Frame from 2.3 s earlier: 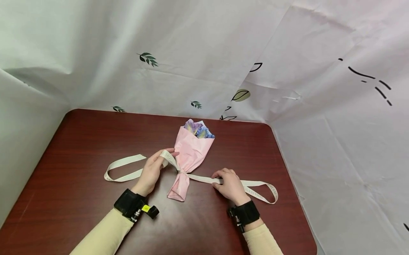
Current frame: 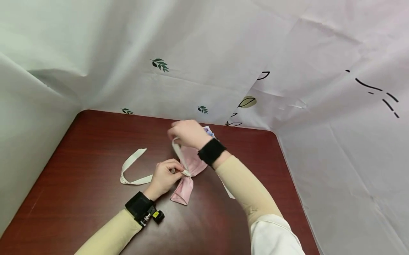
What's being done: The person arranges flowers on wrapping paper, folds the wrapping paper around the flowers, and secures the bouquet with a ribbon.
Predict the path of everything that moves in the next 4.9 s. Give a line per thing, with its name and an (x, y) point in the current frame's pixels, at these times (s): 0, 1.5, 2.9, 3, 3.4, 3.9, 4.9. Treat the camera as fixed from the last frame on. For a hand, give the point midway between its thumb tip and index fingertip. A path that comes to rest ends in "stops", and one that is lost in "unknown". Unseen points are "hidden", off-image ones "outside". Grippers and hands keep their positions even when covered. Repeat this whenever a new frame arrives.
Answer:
cream ribbon: (186, 171) (186, 164) (175, 166) (175, 167) (176, 167) (175, 164) (180, 164)
left hand: (186, 175) (181, 162) unknown
right hand: (174, 142) (183, 167) (185, 170) (185, 170) (184, 169) (180, 164) (184, 162)

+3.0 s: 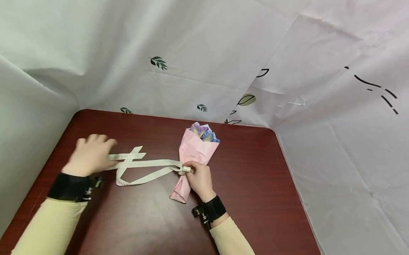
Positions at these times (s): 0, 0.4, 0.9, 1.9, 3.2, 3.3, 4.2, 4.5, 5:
cream ribbon: (175, 166) (176, 166) (174, 163) (180, 163) (183, 165) (184, 165) (181, 168) (182, 168) (186, 169)
left hand: (122, 153) (157, 162) (164, 165) (178, 160) (182, 165) (182, 165) (183, 165) (183, 165) (188, 167)
right hand: (185, 169) (184, 168) (180, 163) (184, 161) (183, 161) (183, 162) (187, 161) (189, 160) (193, 158)

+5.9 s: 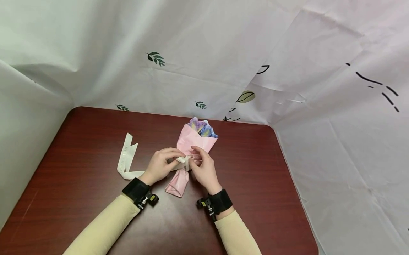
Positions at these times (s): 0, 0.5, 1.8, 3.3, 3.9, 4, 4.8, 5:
right hand: (190, 154) (175, 172) (169, 188) (241, 151) (193, 171) (193, 169) (189, 165) (190, 160)

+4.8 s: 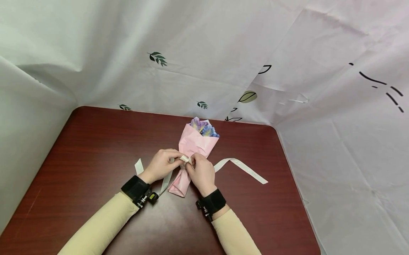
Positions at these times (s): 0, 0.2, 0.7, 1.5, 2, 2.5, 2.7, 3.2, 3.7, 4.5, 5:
cream ribbon: (184, 161) (185, 162) (187, 163) (189, 164) (189, 163) (190, 164) (190, 163) (190, 165) (192, 166) stops
left hand: (186, 161) (186, 162) (187, 166) (189, 166) (190, 151) (189, 155) (187, 152) (174, 156) (175, 153) (170, 158) (172, 159)
right hand: (191, 164) (191, 160) (191, 162) (188, 167) (193, 165) (195, 164) (199, 162) (208, 169) (210, 167) (216, 172) (221, 171)

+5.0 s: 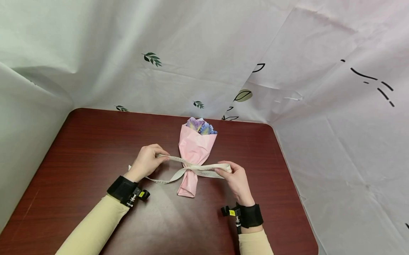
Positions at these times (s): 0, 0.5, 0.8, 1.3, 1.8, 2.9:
left hand: (169, 158) (167, 157) (166, 159) (163, 162) (155, 166) unknown
right hand: (218, 169) (223, 175) (221, 173) (224, 166) (226, 164) unknown

